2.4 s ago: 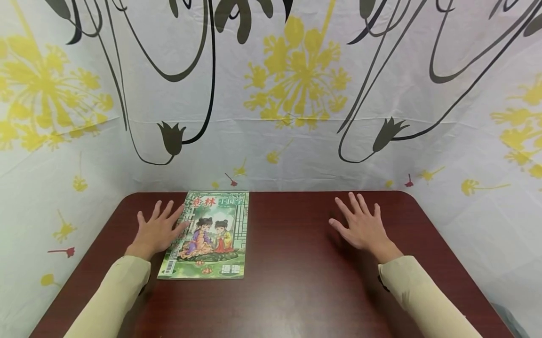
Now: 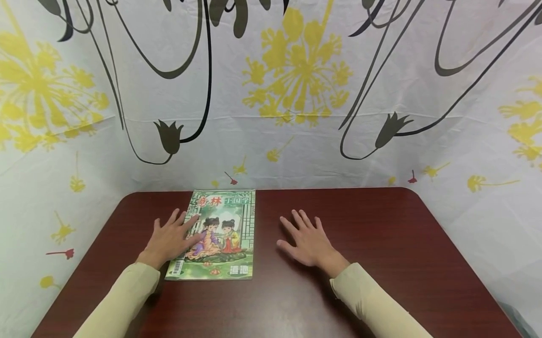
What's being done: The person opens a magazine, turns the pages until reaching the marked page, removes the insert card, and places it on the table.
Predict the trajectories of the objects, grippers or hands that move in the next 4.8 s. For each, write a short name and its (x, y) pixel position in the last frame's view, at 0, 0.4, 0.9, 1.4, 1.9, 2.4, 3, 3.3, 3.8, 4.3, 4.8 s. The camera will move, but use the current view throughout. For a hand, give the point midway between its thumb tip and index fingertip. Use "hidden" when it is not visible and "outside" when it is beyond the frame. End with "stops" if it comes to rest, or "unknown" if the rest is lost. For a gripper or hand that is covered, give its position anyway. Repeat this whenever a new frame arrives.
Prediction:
magazine with green illustrated cover: (217, 233) (225, 234) (234, 235) (240, 237) (244, 237) (252, 238) (264, 239) (271, 239) (281, 238) (286, 238) (286, 238)
left hand: (204, 225) (212, 226) (222, 228) (228, 229) (232, 230) (237, 234) (245, 240) (250, 241) (258, 243) (264, 243) unknown

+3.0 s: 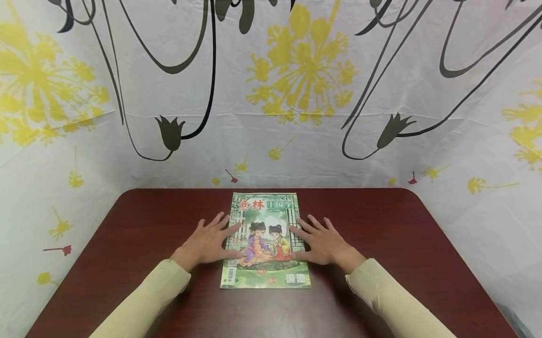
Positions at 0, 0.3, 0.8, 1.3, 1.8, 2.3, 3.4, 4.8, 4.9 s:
magazine with green illustrated cover: (265, 238) (272, 238) (282, 237) (288, 237) stops
left hand: (246, 238) (251, 240) (259, 242) (265, 242) unknown

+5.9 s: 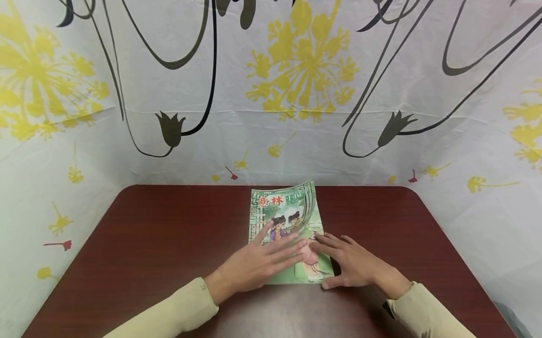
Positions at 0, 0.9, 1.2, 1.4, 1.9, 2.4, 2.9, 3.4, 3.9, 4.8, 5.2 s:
magazine with green illustrated cover: (286, 235) (285, 235) (281, 235) (276, 234) (265, 233) (261, 233) stops
left hand: (293, 263) (275, 234) (270, 234) (268, 238) (266, 243) (262, 243) (261, 244) (264, 250) (275, 259) stops

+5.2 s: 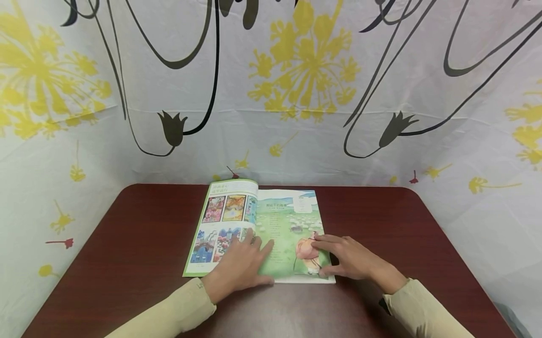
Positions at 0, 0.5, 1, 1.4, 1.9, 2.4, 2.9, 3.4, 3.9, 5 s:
left hand: (279, 261) (277, 257) (281, 245) (280, 240) (282, 244) (274, 250) (267, 253) (264, 254) (267, 264) (278, 259)
right hand: (320, 259) (335, 236) (323, 254) (322, 261) (323, 262) (322, 263) (324, 264) (325, 264) (323, 262) (320, 259)

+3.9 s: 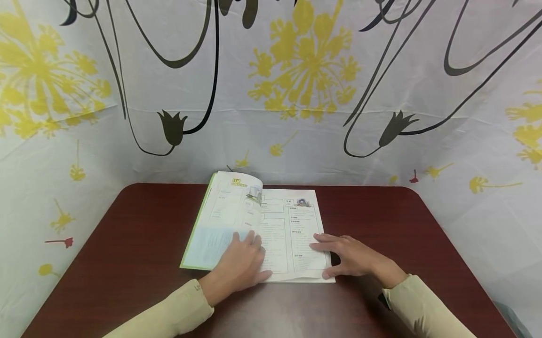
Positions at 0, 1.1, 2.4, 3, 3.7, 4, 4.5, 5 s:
left hand: (266, 263) (278, 259) (280, 248) (282, 249) (275, 250) (273, 250) (271, 252) (265, 251)
right hand: (323, 261) (319, 259) (330, 242) (320, 254) (320, 261) stops

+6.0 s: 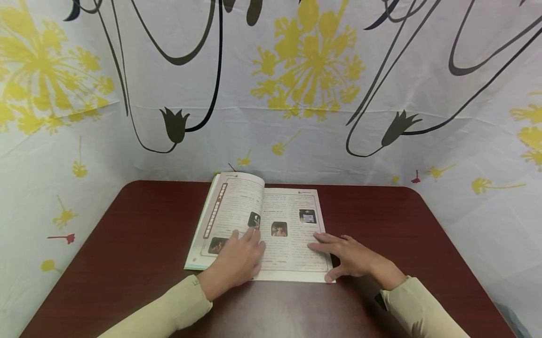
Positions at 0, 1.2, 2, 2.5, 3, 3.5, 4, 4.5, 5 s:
left hand: (263, 253) (270, 265) (273, 255) (278, 248) (284, 241) (282, 243) (278, 246) (273, 244) (269, 248)
right hand: (323, 262) (319, 258) (322, 250) (331, 229) (324, 251) (319, 258) (320, 262) stops

